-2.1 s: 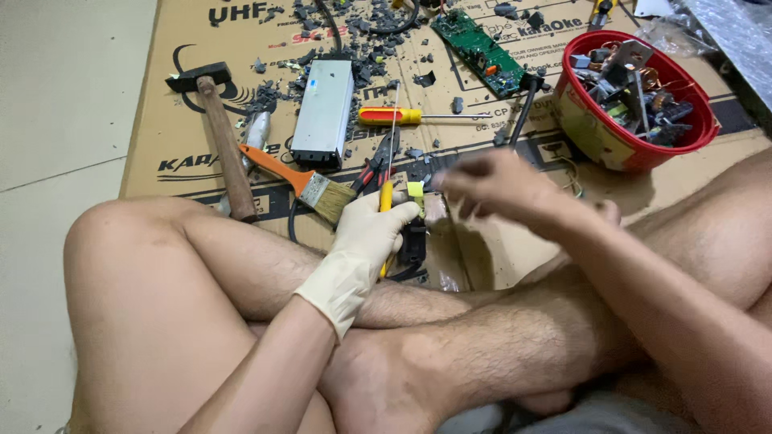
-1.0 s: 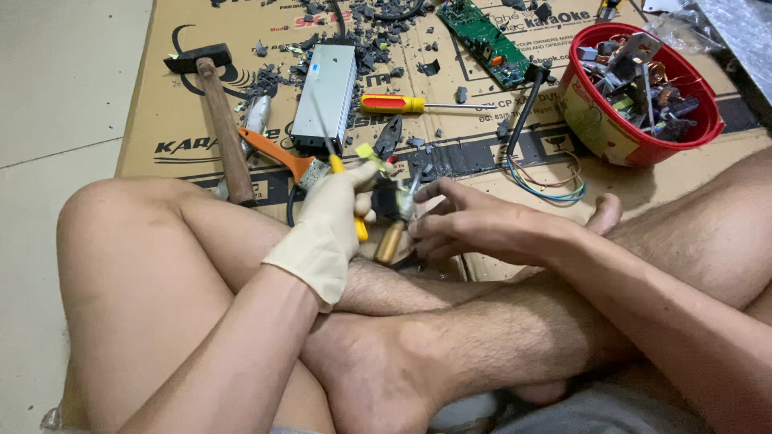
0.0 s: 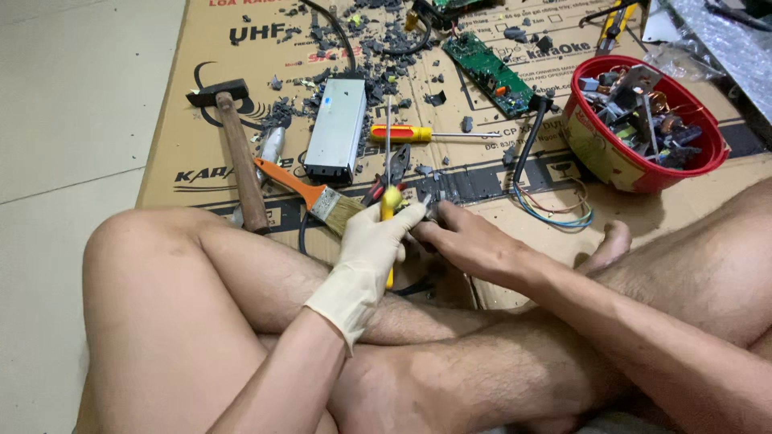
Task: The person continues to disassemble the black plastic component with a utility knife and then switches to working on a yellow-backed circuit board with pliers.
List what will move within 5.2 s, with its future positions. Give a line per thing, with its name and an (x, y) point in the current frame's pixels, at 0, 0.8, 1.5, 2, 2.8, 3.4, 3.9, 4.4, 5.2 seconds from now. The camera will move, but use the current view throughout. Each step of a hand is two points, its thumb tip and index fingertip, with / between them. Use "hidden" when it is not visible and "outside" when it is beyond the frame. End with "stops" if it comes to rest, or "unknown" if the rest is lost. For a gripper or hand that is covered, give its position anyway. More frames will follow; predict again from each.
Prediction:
yellow-handled knife: (387, 199) (370, 199) (387, 195) (375, 203) (369, 200) (370, 201) (362, 202) (371, 202) (373, 203)
small black plastic transformer: (429, 217) (430, 203) (442, 226) (444, 229) (437, 205) (437, 205) (450, 196) (453, 212) (470, 193)
strip of yellow tape: (393, 197) (383, 197) (400, 192) (398, 204) (406, 181) (402, 199) (401, 201) (406, 203) (391, 205)
left hand: (422, 209)/(415, 212) (405, 199)/(397, 216) (431, 201)/(415, 210) (406, 206)/(400, 216) (400, 176)/(405, 196) (404, 199)/(399, 206) (396, 200)/(395, 212) (405, 196)/(402, 211) (418, 219)/(406, 216)
right hand: (411, 228)/(427, 233) (413, 209)/(421, 225) (412, 206)/(431, 215) (416, 220)/(425, 210) (444, 188)/(430, 197) (440, 189)/(433, 198) (459, 173)/(443, 190) (443, 197)/(443, 204) (461, 179)/(456, 192)

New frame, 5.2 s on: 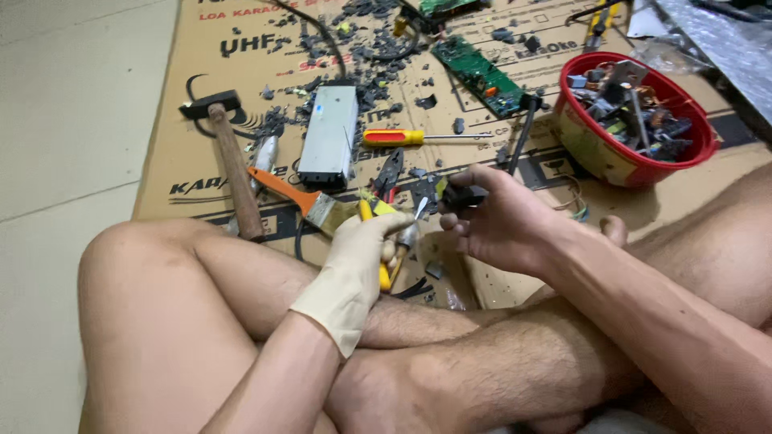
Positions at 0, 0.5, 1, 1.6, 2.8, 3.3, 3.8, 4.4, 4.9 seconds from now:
yellow-handled knife: (365, 207) (375, 183) (380, 204) (382, 215) (431, 187) (438, 195) (434, 193) (388, 212) (407, 217)
small black plastic transformer: (461, 193) (460, 182) (460, 179) (468, 189) (458, 186) (457, 186) (457, 189) (459, 188) (451, 180)
strip of yellow tape: (385, 209) (384, 213) (362, 181) stops
left hand: (412, 222)/(399, 219) (373, 190)/(386, 225) (378, 198)/(392, 199) (385, 194)/(391, 203) (441, 187)/(449, 163) (439, 197)/(439, 170) (434, 191)/(441, 168) (396, 184)/(400, 169) (415, 187)/(424, 193)
right hand: (452, 180)/(447, 193) (463, 166)/(454, 187) (465, 151)/(438, 186) (452, 178)/(460, 180) (459, 162)/(445, 180) (457, 165)/(444, 182) (451, 169)/(435, 184) (458, 173)/(443, 187) (455, 158)/(437, 162)

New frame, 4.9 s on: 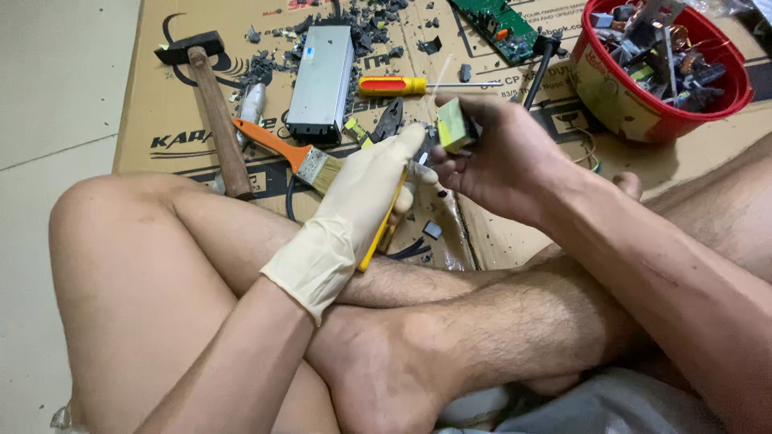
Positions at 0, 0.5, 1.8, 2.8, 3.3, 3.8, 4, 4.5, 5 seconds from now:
yellow-handled knife: (405, 166) (402, 161) (416, 141) (416, 139) (359, 161) (413, 167) (413, 162) (419, 145) (388, 163)
small black plastic transformer: (456, 125) (447, 130) (442, 120) (442, 141) (456, 148) (449, 141) (454, 142) (450, 147) (451, 137)
left hand: (414, 131)/(425, 140) (407, 117)/(430, 144) (413, 137)/(426, 104) (415, 137)/(421, 117) (358, 126)/(371, 124) (424, 142)/(425, 116) (422, 143)/(428, 125) (419, 141)/(425, 118) (397, 121)/(402, 134)
right hand: (461, 99)/(440, 106) (450, 125)/(442, 124) (459, 103)/(442, 112) (440, 116)/(434, 138) (453, 130)/(440, 143) (452, 115)/(438, 128) (455, 120)/(447, 133) (448, 130)/(440, 137) (467, 128)/(447, 129)

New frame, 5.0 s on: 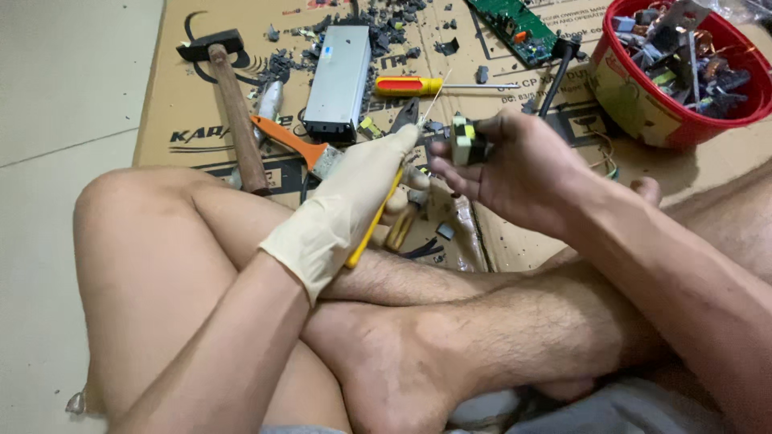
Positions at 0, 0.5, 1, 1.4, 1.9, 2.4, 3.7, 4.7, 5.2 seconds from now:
yellow-handled knife: (403, 165) (425, 155) (426, 153) (395, 174) (415, 171) (390, 180) (443, 146) (451, 149) (458, 155)
small black plastic transformer: (467, 141) (458, 136) (447, 147) (442, 147) (448, 142) (455, 134) (475, 122) (485, 125) (492, 123)
left hand: (414, 125)/(418, 137) (425, 142)/(419, 128) (429, 145)/(429, 123) (401, 142)/(404, 131) (424, 146)/(434, 117) (386, 147)/(398, 108) (448, 138)/(452, 88) (461, 149)/(476, 101) (466, 154)/(478, 99)
right hand: (483, 132)/(463, 133) (459, 149)/(457, 120) (437, 143)/(451, 136) (438, 155)/(451, 130) (448, 153)/(457, 126) (467, 145)/(451, 115) (484, 93)/(475, 138) (479, 104)/(482, 129) (488, 99)/(489, 132)

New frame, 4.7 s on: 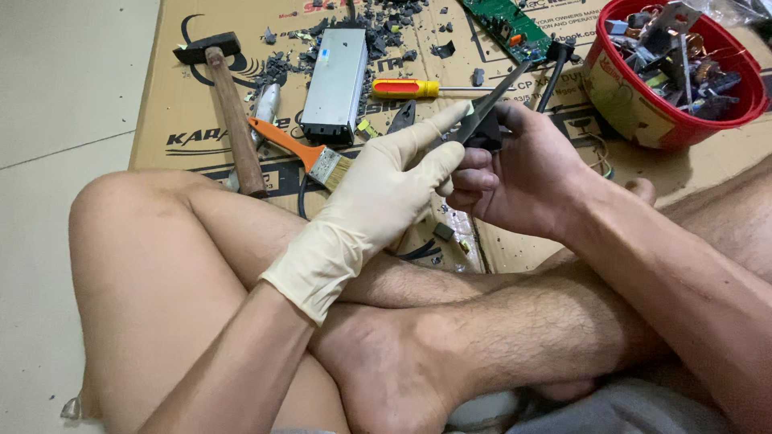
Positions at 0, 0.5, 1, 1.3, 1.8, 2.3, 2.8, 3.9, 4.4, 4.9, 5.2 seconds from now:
yellow-handled knife: (449, 149) (456, 155) (455, 154) (461, 151) (457, 152) (449, 160) (445, 168) (445, 165) (445, 165) (448, 161) (447, 157)
left hand: (459, 149)/(474, 102) (464, 154)/(476, 100) (462, 156)/(473, 116) (464, 153)/(475, 113) (462, 152)/(464, 105) (454, 157)/(473, 115) (454, 158)/(466, 111) (452, 157)/(467, 110) (453, 159)/(468, 113) stops
right hand: (477, 105)/(480, 129) (486, 100)/(487, 133) (487, 107)/(490, 138) (487, 108)/(491, 138) (485, 105)/(483, 134) (481, 119)/(487, 142) (483, 115)/(484, 137) (484, 114)/(480, 136) (483, 117)/(481, 137) (480, 114)/(482, 141) (479, 121)/(482, 141)

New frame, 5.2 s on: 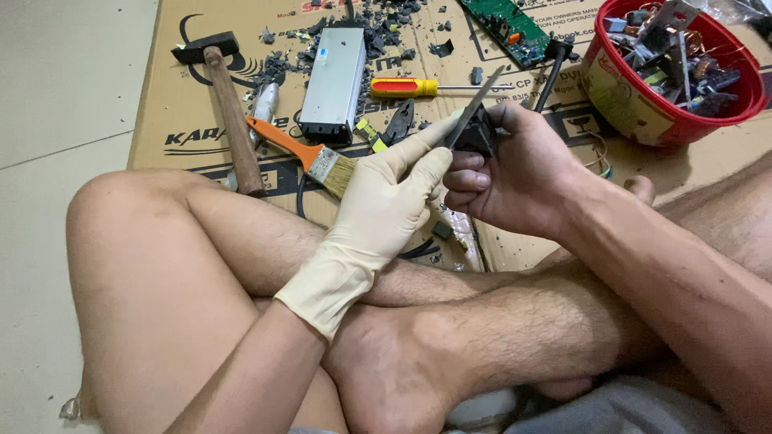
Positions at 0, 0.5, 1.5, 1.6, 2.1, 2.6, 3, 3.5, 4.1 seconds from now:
yellow-handled knife: (443, 154) (412, 182) (435, 161) (438, 160) (406, 198) (430, 193) (437, 174) (392, 179) (421, 195)
small black plastic transformer: (473, 131) (469, 131) (472, 137) (475, 139) (468, 146) (470, 152) (471, 155) (473, 164) (470, 150)
left hand: (446, 154)/(463, 114) (425, 144)/(421, 115) (442, 157)/(451, 125) (442, 160)/(449, 129) (422, 156)/(434, 127) (438, 175)/(449, 137) (442, 167)/(444, 142) (398, 144)/(401, 129) (432, 162)/(453, 146)
right hand: (475, 119)/(479, 138) (473, 122)/(481, 144) (471, 124)/(475, 144) (472, 130)/(480, 148) (469, 135)/(483, 155) (466, 136)/(479, 161) (464, 142)/(478, 168) (467, 150)/(489, 177) (470, 143)/(486, 164)

